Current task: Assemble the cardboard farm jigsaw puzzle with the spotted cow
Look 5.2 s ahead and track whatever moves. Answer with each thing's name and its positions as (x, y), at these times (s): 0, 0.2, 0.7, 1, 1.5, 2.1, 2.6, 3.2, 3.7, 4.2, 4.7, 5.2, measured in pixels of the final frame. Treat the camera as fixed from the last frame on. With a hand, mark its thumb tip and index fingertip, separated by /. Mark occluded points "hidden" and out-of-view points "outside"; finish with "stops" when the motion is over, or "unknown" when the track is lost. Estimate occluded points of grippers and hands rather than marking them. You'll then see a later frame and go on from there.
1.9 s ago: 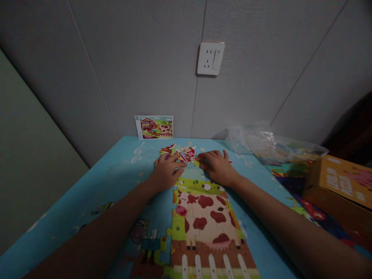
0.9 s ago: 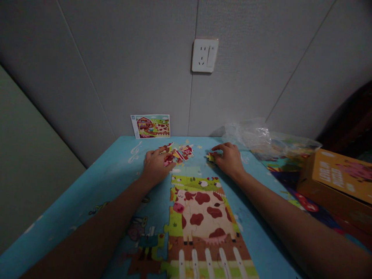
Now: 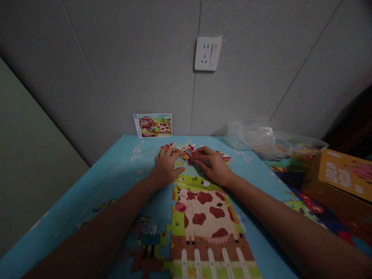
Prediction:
striped barn roof puzzle piece: (189, 154) (186, 154) (197, 158) (210, 150) (216, 154) hidden hidden hidden hidden hidden hidden hidden
red barn window puzzle piece: hidden hidden hidden (168, 151) (168, 151) (167, 151) (174, 154) (186, 159) (214, 152) (213, 154) hidden hidden
left hand: (182, 168)/(185, 154) (176, 161)/(179, 151) (162, 163)/(168, 153) (163, 163)/(168, 154) (172, 157)/(162, 150) (166, 158)/(163, 150) (172, 152)/(170, 144) (179, 154)/(180, 152) (172, 160)/(167, 153) (164, 159)/(165, 152) (168, 159)/(164, 156) (171, 159)/(162, 155)
right hand: (196, 162)/(190, 160) (195, 161)/(189, 160) (204, 151)/(203, 148) (218, 143)/(220, 142) (222, 150)/(221, 149) (209, 154)/(205, 155) (202, 159)/(199, 157) (192, 172)/(191, 156) (213, 155)/(219, 152) (212, 152)/(214, 147) (209, 156)/(206, 151) (205, 158)/(203, 153)

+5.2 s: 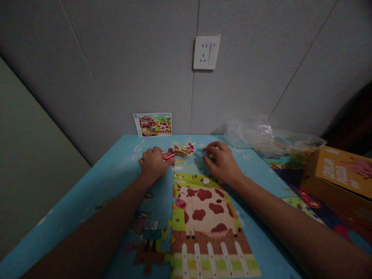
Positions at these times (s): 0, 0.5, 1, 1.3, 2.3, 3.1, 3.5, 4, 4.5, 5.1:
red barn door puzzle piece: (169, 156) (189, 159) (192, 156) (192, 154) (212, 151) (213, 152) (213, 152) hidden hidden hidden
pink pig puzzle piece: hidden hidden hidden hidden (171, 160) (170, 157) (189, 159) (215, 148) (211, 151) hidden
left hand: (171, 158)/(162, 153) (186, 153)/(182, 156) (194, 168)/(195, 170) (190, 164)/(191, 166) (174, 161)/(167, 156) (171, 151)/(167, 152) (188, 158)/(185, 156) (172, 157)/(170, 147) (174, 159)/(174, 150) (174, 159)/(172, 145)
right hand: (205, 156)/(203, 152) (194, 164)/(196, 168) (197, 160)/(197, 159) (200, 157)/(199, 159) (217, 140)/(218, 151) (221, 141)/(222, 143) (195, 160)/(199, 169) (221, 142)/(222, 150) (217, 147)/(217, 145) (209, 152)/(206, 150)

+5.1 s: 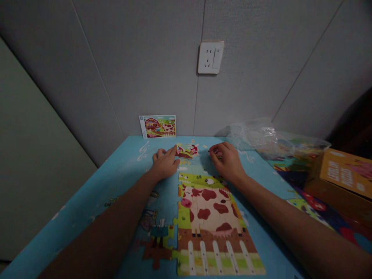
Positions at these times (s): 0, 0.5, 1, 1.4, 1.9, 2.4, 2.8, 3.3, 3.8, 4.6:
pink and brown puzzle piece: hidden (177, 153) (185, 150) (196, 154) (198, 162) (200, 165) (198, 167) (209, 151) (217, 153) (221, 150)
green and brown puzzle piece: (185, 154) (185, 154) hidden hidden hidden (185, 162) (184, 163) (187, 162) (187, 160) (198, 162)
left hand: (178, 160)/(177, 146) (178, 160)/(175, 147) (183, 151)/(183, 151) (192, 159)/(196, 165) (193, 170)/(193, 166) (187, 165)/(185, 160) (182, 165)/(184, 161) (186, 166)/(182, 160) (186, 167)/(182, 160) (191, 159)/(191, 154)
right hand: (213, 153)/(210, 152) (212, 153)/(210, 153) (204, 158)/(203, 158) (203, 159)/(201, 165) (205, 154)/(205, 163) (202, 156)/(205, 164) (201, 162)/(198, 161) (217, 147)/(215, 146) (226, 149)/(224, 148) (200, 171)/(197, 155)

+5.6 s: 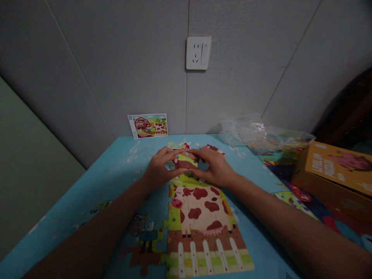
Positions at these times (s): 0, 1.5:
green and brown puzzle piece: (186, 161) (211, 148)
left hand: (186, 168)/(184, 150) (174, 160)/(174, 154)
right hand: (191, 170)/(187, 153) (208, 148)/(217, 147)

